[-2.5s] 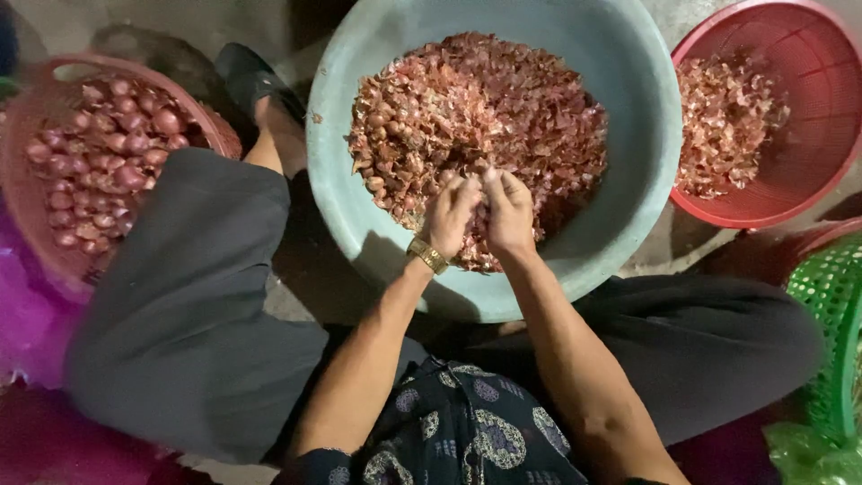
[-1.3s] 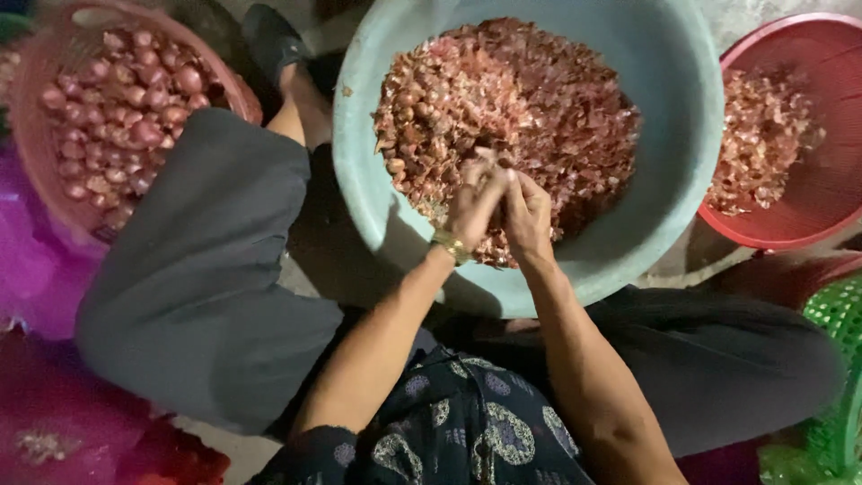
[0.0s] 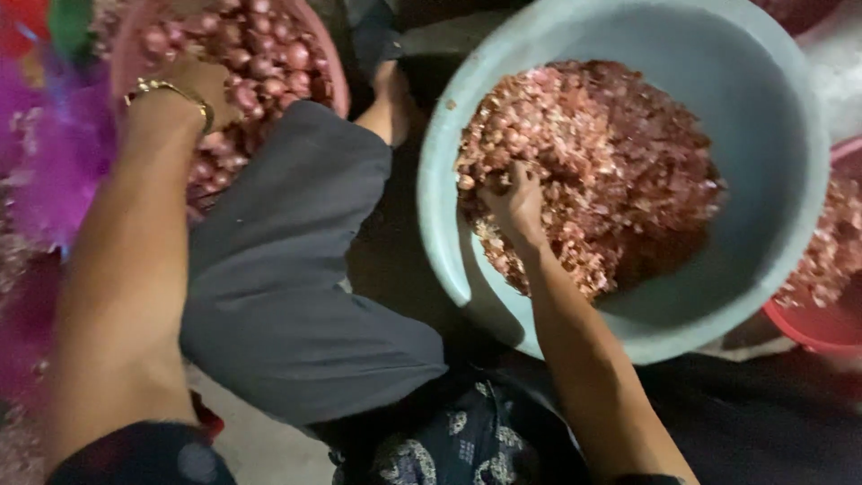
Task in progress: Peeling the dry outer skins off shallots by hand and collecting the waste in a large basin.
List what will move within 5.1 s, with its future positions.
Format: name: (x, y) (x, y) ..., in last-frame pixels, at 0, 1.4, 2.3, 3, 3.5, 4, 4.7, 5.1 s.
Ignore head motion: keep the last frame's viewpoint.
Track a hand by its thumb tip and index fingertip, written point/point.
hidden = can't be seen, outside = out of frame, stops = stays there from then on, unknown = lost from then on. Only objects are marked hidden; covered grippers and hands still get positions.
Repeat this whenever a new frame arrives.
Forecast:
pink shallot: hidden (585, 252) (580, 261) (575, 271) (582, 276) hidden hidden hidden
left hand: (230, 119)/(218, 89) (565, 226)/(574, 225) (577, 234)/(588, 234) (567, 230)/(564, 244) (594, 263)/(602, 229) (573, 264)/(555, 263) (599, 150)/(566, 122) (571, 228)/(561, 224)
right hand: (481, 192)/(502, 173) (598, 232)/(584, 204) (616, 239)/(589, 250) (594, 246)/(589, 236) (606, 239)/(584, 255) (583, 255)/(567, 257) (578, 246)/(577, 227) (583, 233)/(571, 233)

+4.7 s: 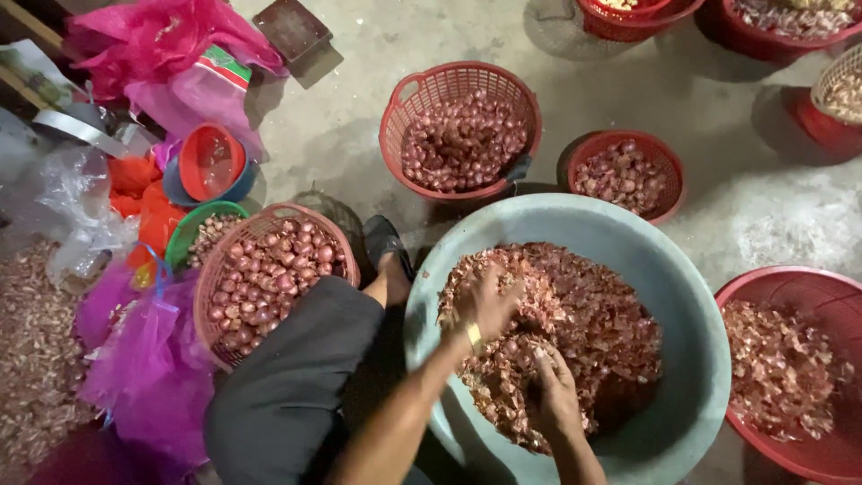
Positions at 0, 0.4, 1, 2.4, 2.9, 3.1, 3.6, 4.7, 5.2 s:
pink shallot: hidden (531, 361) (521, 365) (528, 359) (356, 305) (232, 276) hidden hidden hidden
left hand: (523, 281)/(502, 268) (531, 345)/(527, 346) (519, 341)/(522, 375) (527, 348)/(531, 347) (364, 316)/(366, 297) (246, 286)/(241, 273) (487, 387)/(487, 350) (518, 349)/(525, 343) (515, 359)/(514, 372)
right hand: (540, 359)/(537, 345) (542, 349)/(533, 350) (519, 343)/(516, 358) (522, 347)/(526, 364) (535, 351)/(544, 362) (541, 349)/(539, 357) (542, 353)/(548, 349) (531, 352)/(524, 351) (524, 371)/(517, 360)

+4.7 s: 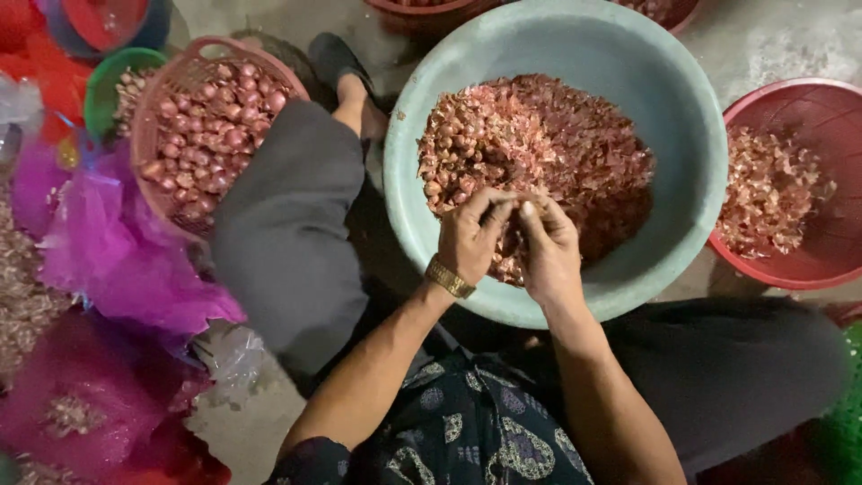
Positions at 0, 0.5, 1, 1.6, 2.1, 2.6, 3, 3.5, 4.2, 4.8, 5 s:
small red shallot: (512, 210) (515, 223) (499, 220) (526, 233) (499, 221) (518, 224) (501, 221) (473, 226) (258, 195) hidden hidden
left hand: (510, 201)/(518, 194) (506, 213)/(503, 227) (486, 209)/(491, 236) (507, 225)/(514, 215) (474, 199)/(485, 184) (502, 221)/(511, 222) (495, 192)/(521, 203) (468, 206)/(479, 223) (242, 164)/(240, 181) (205, 173)/(230, 159) (448, 209)/(453, 184)
right hand: (525, 204)/(516, 203) (515, 225)/(508, 214) (500, 226)/(498, 219) (553, 203)/(541, 220) (514, 223)/(504, 214) (542, 210)/(527, 219) (504, 227)/(512, 203) (520, 219)/(514, 222) (494, 218)/(492, 221) (504, 228)/(502, 229) (502, 227)/(501, 229)

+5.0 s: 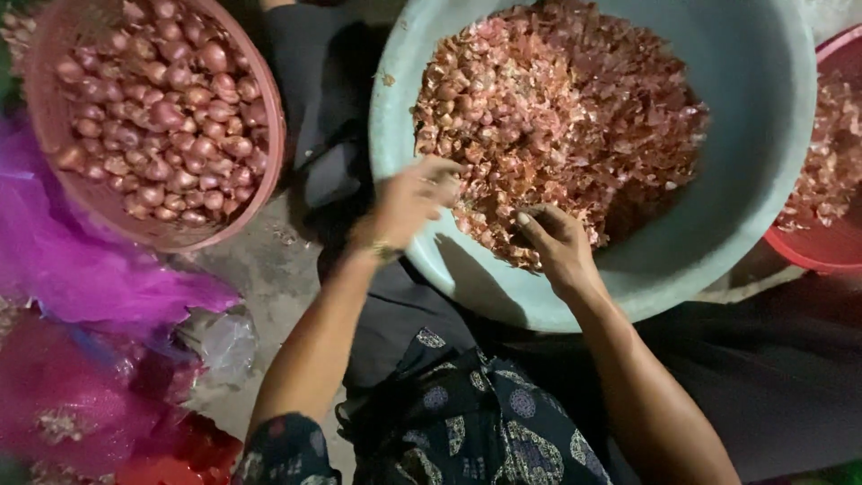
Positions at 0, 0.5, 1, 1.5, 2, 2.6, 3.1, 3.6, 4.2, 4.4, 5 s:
small red shallot: hidden hidden hidden (506, 215) (532, 219) (538, 218) (522, 209) (527, 219) (535, 217) (530, 219) (528, 223)
left hand: (454, 192)/(459, 163) (467, 200)/(460, 195) (462, 210)/(451, 207) (502, 191)/(505, 202) (540, 208)/(544, 210) (553, 227)/(544, 202) (507, 195)/(525, 186) (517, 199)/(532, 186) (536, 209)/(538, 218) (534, 214)/(530, 211) (541, 233)/(536, 213)
right hand: (518, 217)/(516, 217) (567, 200)/(566, 210) (558, 206)/(555, 211) (509, 226)/(520, 189) (574, 194)/(559, 207) (549, 203)/(544, 222) (527, 220)/(525, 195) (590, 188)/(569, 203) (544, 204)/(532, 202) (539, 204)/(545, 218) (540, 204)/(538, 229)

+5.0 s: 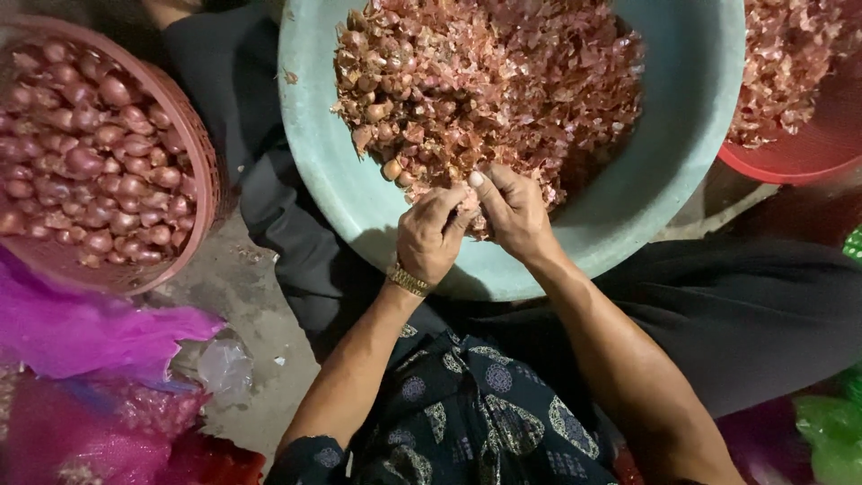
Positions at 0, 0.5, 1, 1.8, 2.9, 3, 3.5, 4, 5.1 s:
left hand: (478, 208)/(472, 188) (443, 186)/(460, 188) (455, 182)/(472, 177) (440, 168)/(446, 187) (469, 170)/(482, 203) (466, 174)/(480, 202) (499, 201)/(501, 170) (463, 181)/(482, 213) outside
right hand: (475, 177)/(480, 203) (483, 168)/(497, 133) (504, 157)/(491, 183) (510, 128)/(509, 151) (472, 194)/(466, 166) (470, 187)/(464, 166) (493, 165)/(480, 184) (469, 186)/(467, 188) (531, 148)/(527, 168)

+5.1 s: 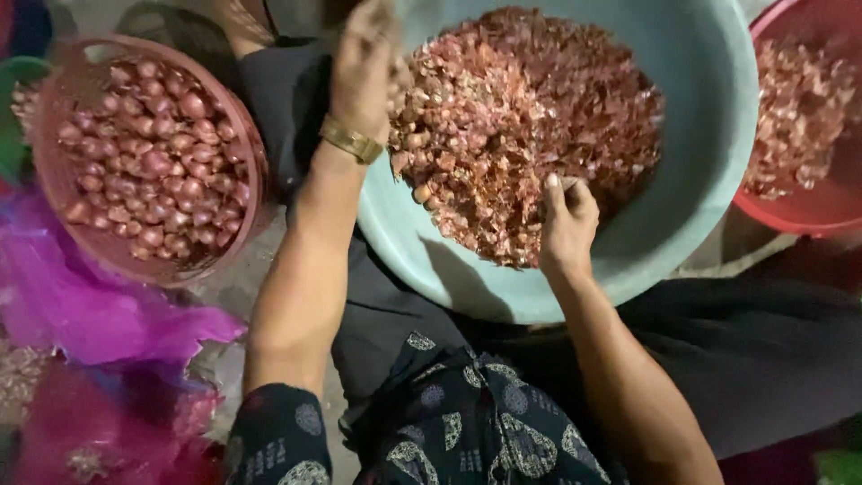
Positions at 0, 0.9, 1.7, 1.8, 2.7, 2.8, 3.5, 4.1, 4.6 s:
small red shallot: hidden hidden (479, 206) (481, 214) (479, 225) (471, 224) hidden hidden hidden
left hand: (396, 28)/(384, 2) (446, 209)/(433, 215) (467, 190)/(458, 175) (484, 204)/(487, 194) (469, 202)/(472, 213) (468, 197)/(472, 209) (450, 195)/(461, 210) (524, 217)/(523, 248) (524, 245)/(518, 257)
right hand: (554, 179)/(549, 198) (508, 195)/(509, 192) (476, 217)/(483, 205) (474, 227)/(480, 210) (482, 212)/(470, 208) (470, 222)/(466, 198) (462, 80)/(474, 27) (526, 189)/(501, 241) (533, 158)/(506, 175)

